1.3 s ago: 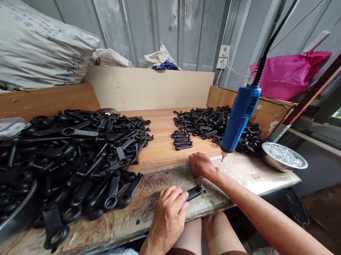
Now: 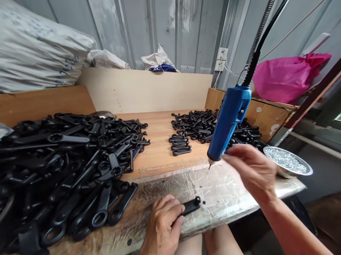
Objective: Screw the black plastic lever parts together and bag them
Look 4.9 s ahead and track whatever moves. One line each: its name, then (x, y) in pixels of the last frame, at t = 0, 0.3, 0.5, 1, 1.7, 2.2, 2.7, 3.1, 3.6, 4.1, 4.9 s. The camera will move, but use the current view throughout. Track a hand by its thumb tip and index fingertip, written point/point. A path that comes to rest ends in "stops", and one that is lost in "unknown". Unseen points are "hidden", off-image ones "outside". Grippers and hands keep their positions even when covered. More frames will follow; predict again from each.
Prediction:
blue electric screwdriver: (228, 124) (226, 119) (218, 118) (233, 116) (230, 118) (225, 128) (202, 112) (198, 115) (197, 115) (199, 116) (203, 116)
black plastic lever: (189, 207) (188, 204) (187, 202) stops
small bunch of black levers: (180, 145) (180, 145) (180, 145) (180, 144) (177, 156) (176, 177) (179, 174) (181, 176) (181, 176) (181, 177) (179, 173)
left hand: (176, 215)/(185, 214) (171, 216)/(181, 212) (177, 205)/(180, 193) (189, 151)/(180, 133) (188, 163)/(178, 147) (187, 194)/(175, 162) (190, 194)/(178, 161) (180, 178)/(181, 160) (179, 174)/(180, 161) (179, 175)/(180, 161) (192, 191)/(181, 162)
right hand: (223, 157)/(227, 156) (219, 136)/(224, 117) (215, 136)/(212, 123) (221, 134)/(225, 120) (217, 137)/(220, 126) (211, 143)/(211, 137) (184, 132)/(186, 128) (185, 127)/(194, 113) (183, 130)/(192, 114) (181, 133)/(192, 116) (183, 134)/(191, 118)

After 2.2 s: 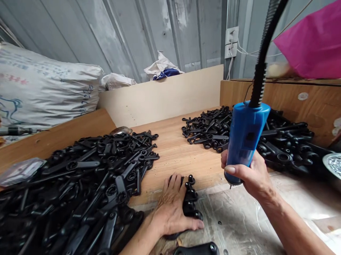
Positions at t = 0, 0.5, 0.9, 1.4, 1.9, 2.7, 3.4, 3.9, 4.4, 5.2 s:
blue electric screwdriver: (244, 142) (231, 120) (237, 124) (234, 124) (232, 125) (238, 127) (233, 127) (230, 128) (230, 142) (242, 127)
small bunch of black levers: (188, 202) (191, 199) (195, 201) (195, 201) (195, 201) (191, 198) stops
left hand: (202, 231)/(186, 180) (205, 233)/(189, 179) (193, 202)/(193, 178) (191, 198)/(192, 179) (192, 199)/(193, 178) (208, 230)/(193, 181) stops
right hand: (224, 166)/(225, 152) (183, 154)/(187, 145) (180, 150)/(196, 123) (178, 155)/(194, 125) (179, 156)/(194, 127) (180, 159)/(192, 131) (177, 160)/(195, 128) (171, 164)/(187, 134) (167, 176)/(178, 148) (181, 166)/(197, 131)

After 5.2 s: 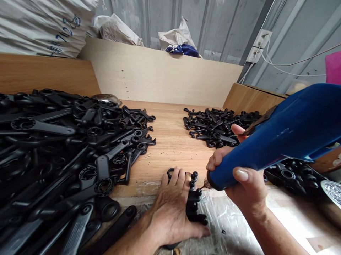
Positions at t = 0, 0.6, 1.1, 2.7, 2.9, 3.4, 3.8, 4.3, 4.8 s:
blue electric screwdriver: (277, 136) (264, 133) (322, 156) (236, 192) (279, 169) (310, 163) (306, 158) (307, 172) hidden
left hand: (211, 237)/(197, 181) (204, 229)/(195, 179) unknown
right hand: (233, 167)/(233, 126) (212, 169)/(215, 166) (239, 190)/(236, 141) (210, 221)/(217, 152) (233, 212)/(231, 143) (278, 219)/(241, 139) (262, 214)/(236, 139) (256, 229)/(237, 148) unknown

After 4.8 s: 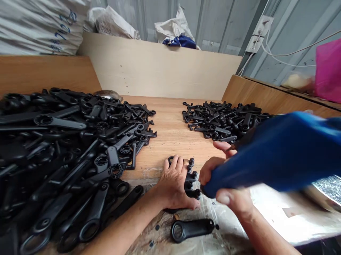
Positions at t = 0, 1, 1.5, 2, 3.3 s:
blue electric screwdriver: hidden hidden hidden outside (328, 199)
black plastic lever: (192, 229) (192, 229) (192, 229) (192, 229) (203, 228)
small bunch of black levers: (190, 181) outside hidden hidden hidden
left hand: (201, 206)/(188, 164) outside outside outside (195, 238)/(204, 223)

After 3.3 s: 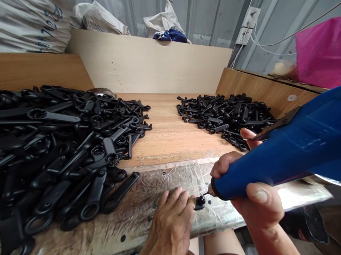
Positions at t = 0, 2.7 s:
right hand: (250, 185)/(244, 129) outside

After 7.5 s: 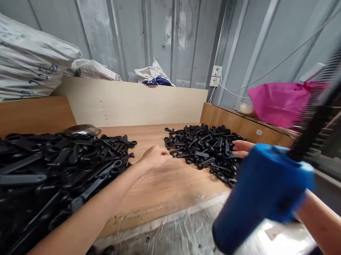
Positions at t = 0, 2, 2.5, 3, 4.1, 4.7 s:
heap of black levers with knobs: (208, 149) (201, 166) (237, 169) stops
right hand: (233, 150)/(230, 145) (231, 134)/(224, 129) (283, 185)/(281, 179) (275, 189)/(275, 185) (275, 182)/(274, 186) (273, 175)/(275, 179)

